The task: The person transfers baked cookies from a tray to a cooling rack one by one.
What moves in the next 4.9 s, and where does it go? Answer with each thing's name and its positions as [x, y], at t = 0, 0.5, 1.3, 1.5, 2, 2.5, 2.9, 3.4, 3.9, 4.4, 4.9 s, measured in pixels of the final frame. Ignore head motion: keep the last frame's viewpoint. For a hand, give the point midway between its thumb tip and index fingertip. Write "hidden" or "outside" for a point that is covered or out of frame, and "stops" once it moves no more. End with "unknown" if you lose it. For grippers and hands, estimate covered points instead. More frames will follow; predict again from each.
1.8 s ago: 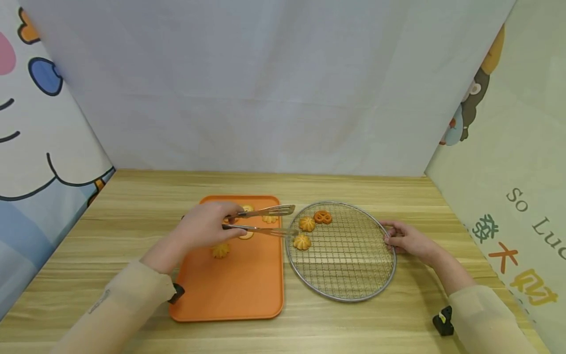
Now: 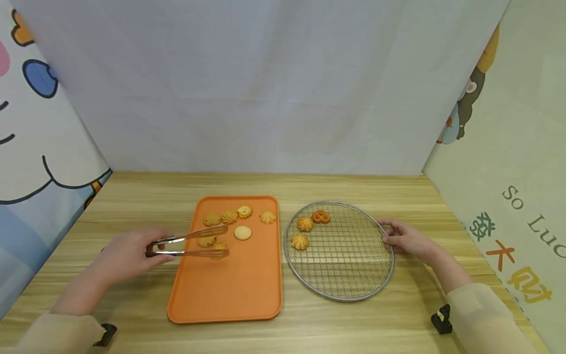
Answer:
metal tongs: [187, 245] [186, 249] [188, 253] [188, 253] [189, 254] [191, 248] [194, 238] [200, 222] [218, 208] [242, 200] [268, 200]
golden rosette cookie: [218, 251] [218, 251] [221, 253] [221, 253] [222, 253] [224, 249] [227, 237] [234, 222] [251, 207] [273, 201] [297, 202]
left hand: [179, 246] [176, 250] [179, 254] [180, 253] [180, 252] [183, 248] [184, 240] [189, 224] [205, 211] [226, 202] [251, 202]

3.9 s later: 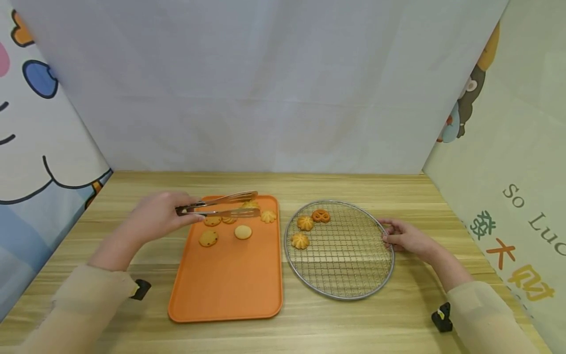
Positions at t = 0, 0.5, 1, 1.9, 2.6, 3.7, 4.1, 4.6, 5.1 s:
metal tongs: [218, 207] [242, 199] [268, 199] [291, 226] [299, 243] [295, 235] [285, 226] [265, 216] [252, 212]
golden rosette cookie: [250, 206] [273, 200] [297, 201] [317, 230] [320, 253] stops
left hand: [205, 210] [226, 202] [250, 201] [271, 228] [281, 236] [278, 232] [267, 226] [252, 217] [240, 214]

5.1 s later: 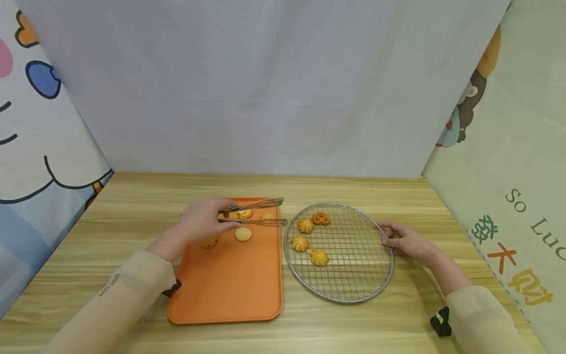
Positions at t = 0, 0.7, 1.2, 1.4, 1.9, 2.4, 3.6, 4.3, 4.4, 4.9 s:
metal tongs: [252, 214] [244, 214] [245, 215] [246, 215] [245, 215] [244, 214] [250, 202] [277, 202] [282, 203] [303, 217]
pale golden rosette cookie: [268, 218] [268, 218] [268, 218] [268, 218] [269, 218] [268, 217] [277, 201] [306, 202] [311, 203] [331, 218]
left hand: [240, 215] [233, 214] [231, 216] [232, 216] [233, 216] [232, 216] [237, 205] [261, 204] [265, 205] [285, 218]

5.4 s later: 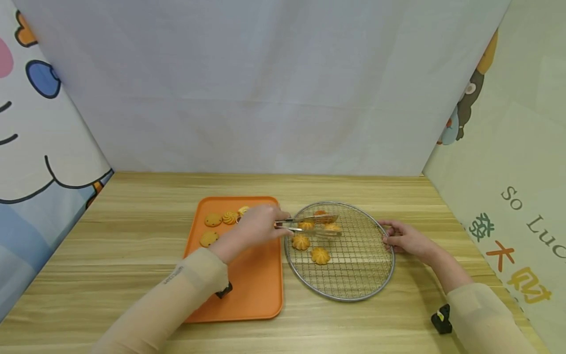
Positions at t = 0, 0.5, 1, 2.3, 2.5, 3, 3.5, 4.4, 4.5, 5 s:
metal tongs: [307, 226] [307, 231] [306, 231] [280, 213] [272, 211] [249, 209] [223, 220] [215, 230] stops
left hand: [289, 224] [289, 227] [289, 228] [261, 222] [256, 217] [234, 214] [211, 225] [203, 232] stops

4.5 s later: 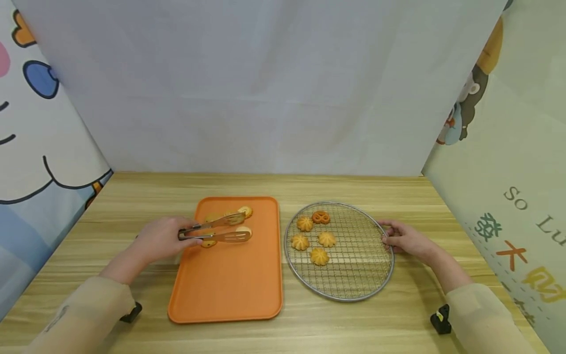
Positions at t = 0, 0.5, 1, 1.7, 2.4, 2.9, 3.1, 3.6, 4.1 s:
metal tongs: [215, 230] [217, 231] [216, 231] [218, 226] [228, 212] [238, 199] [244, 194] [269, 187] [294, 186]
smooth round pale cookie: [243, 233] [243, 233] [244, 233] [245, 226] [256, 211] [267, 198] [274, 193] [298, 186] [323, 185]
left hand: [203, 232] [205, 231] [204, 230] [206, 225] [215, 216] [224, 201] [230, 197] [252, 191] [276, 188]

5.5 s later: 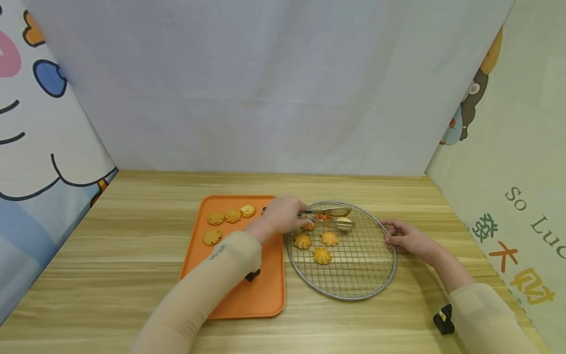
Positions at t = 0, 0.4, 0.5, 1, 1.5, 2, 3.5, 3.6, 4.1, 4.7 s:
metal tongs: [323, 217] [324, 219] [324, 219] [325, 218] [323, 215] [313, 209] [235, 205] [229, 207] [203, 215] [185, 231]
left hand: [307, 214] [308, 217] [308, 216] [308, 215] [305, 214] [295, 209] [225, 209] [219, 211] [194, 219] [178, 233]

